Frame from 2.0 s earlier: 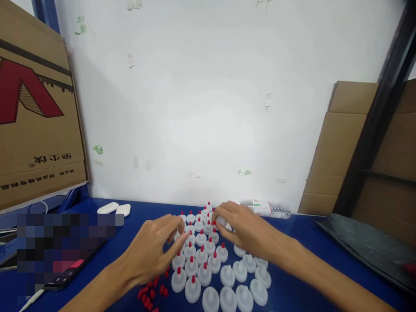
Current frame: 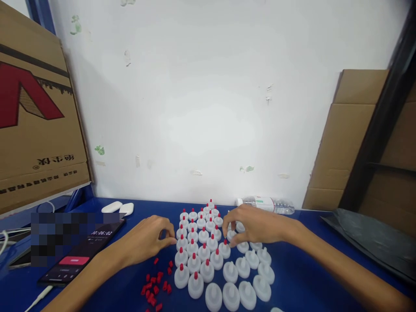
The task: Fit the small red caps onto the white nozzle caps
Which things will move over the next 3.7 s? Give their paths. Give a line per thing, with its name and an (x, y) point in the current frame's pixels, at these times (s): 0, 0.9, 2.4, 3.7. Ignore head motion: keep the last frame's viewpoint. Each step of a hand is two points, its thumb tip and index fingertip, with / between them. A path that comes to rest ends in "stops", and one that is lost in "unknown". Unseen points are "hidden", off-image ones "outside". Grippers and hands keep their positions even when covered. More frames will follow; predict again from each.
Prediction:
white nozzle cap: (225, 250) (226, 242) (208, 235) (228, 252)
left hand: (177, 239)/(174, 245) (182, 225)/(177, 239) (197, 232)/(179, 253) (173, 238)/(171, 240)
right hand: (230, 244)/(227, 239) (224, 239)/(227, 238) (210, 243)/(206, 239) (224, 270)/(217, 267)

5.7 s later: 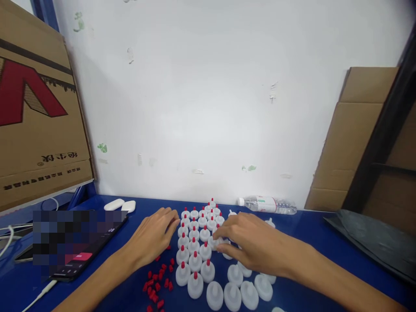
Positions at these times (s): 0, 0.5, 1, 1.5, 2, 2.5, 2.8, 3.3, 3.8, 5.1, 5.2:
white nozzle cap: (207, 271) (207, 271) (208, 260) (210, 250) (206, 253) (207, 259) (208, 271) stops
white nozzle cap: (195, 286) (195, 286) (195, 286) (195, 286) (195, 286) (195, 286) (195, 286) (195, 286) (194, 282) (216, 294) (216, 294)
left hand: (179, 217)/(176, 228) (178, 226)/(177, 233) (175, 236)/(174, 244) (194, 240)/(190, 248) (197, 245)/(186, 265) (175, 221)/(168, 231) (178, 225)/(170, 237) (173, 232)/(170, 240) (179, 229)/(172, 241) (194, 240)/(190, 255) (192, 239)/(189, 252)

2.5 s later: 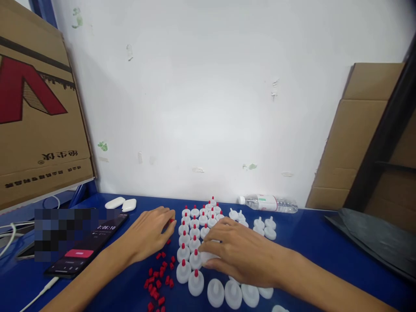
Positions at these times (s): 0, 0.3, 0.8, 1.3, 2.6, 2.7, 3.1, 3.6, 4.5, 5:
white nozzle cap: (208, 257) (208, 269) stops
white nozzle cap: (196, 283) (196, 283) (196, 283) (195, 281) (217, 292) (217, 292) (218, 287) stops
left hand: (175, 219)/(169, 230) (178, 224)/(171, 235) (173, 230)/(170, 239) (180, 227)/(173, 239) (195, 239)/(190, 253) (193, 237)/(189, 250) (195, 244)/(188, 257) (203, 252)/(198, 251) (198, 230)/(180, 254) (182, 212)/(170, 230)
right hand: (206, 267)/(203, 257) (208, 279)/(209, 273) (205, 287)/(205, 276) outside/(203, 286) (214, 258)/(214, 252) (217, 270)/(215, 256) (229, 281)/(228, 272) (218, 257)/(204, 233) (213, 239)/(199, 231) (246, 192)/(245, 188)

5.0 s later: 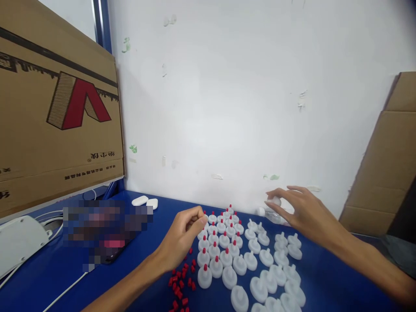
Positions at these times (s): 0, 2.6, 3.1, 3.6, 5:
smartphone with patterned case: hidden (102, 218) (102, 212) (102, 206) hidden
left hand: (209, 215)/(197, 231) (120, 201)/(105, 200) unknown
right hand: (270, 202)/(269, 198) (289, 228)/(281, 229) (289, 232)/(280, 235) (287, 232)/(281, 235) (283, 240)/(276, 245)

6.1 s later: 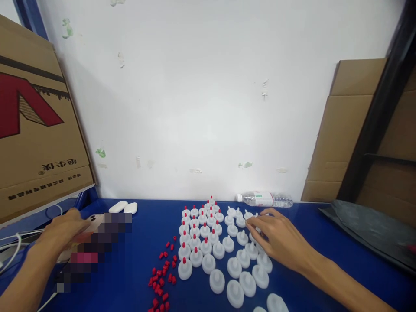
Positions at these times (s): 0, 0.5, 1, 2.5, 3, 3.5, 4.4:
left hand: (86, 215)/(78, 220) (168, 210)/(160, 221) (191, 255)/(173, 264) (194, 244)/(182, 264) (188, 266)/(183, 275) (200, 250)/(197, 256) (199, 252)/(185, 268)
right hand: (252, 224)/(248, 229) (243, 245)/(233, 244) outside/(194, 299) (248, 240)/(233, 232) (218, 298)/(222, 300) (218, 285)/(216, 269) (226, 287)/(223, 282)

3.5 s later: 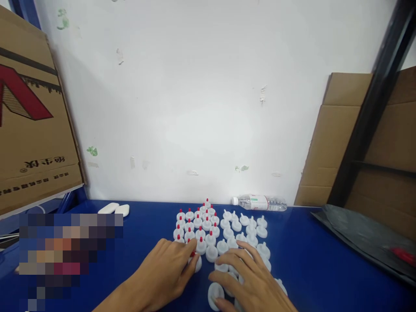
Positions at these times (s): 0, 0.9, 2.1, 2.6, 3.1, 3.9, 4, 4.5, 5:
white nozzle cap: (195, 263) hidden (209, 269) hidden hidden hidden hidden hidden hidden
left hand: (195, 255)/(192, 262) (195, 258)/(179, 275) (205, 256)/(199, 266) (218, 293)/outside (203, 267)/(189, 284) (188, 287)/(190, 287) (193, 269)/(189, 272) (189, 244)/(189, 244) (188, 244)/(187, 249)
right hand: (214, 293)/(212, 275) (223, 294)/(219, 290) (219, 308)/(208, 285) (224, 296)/(215, 305) (220, 308)/(219, 309) outside/(204, 305) outside/(201, 299) outside/(201, 279) (220, 288)/(211, 255)

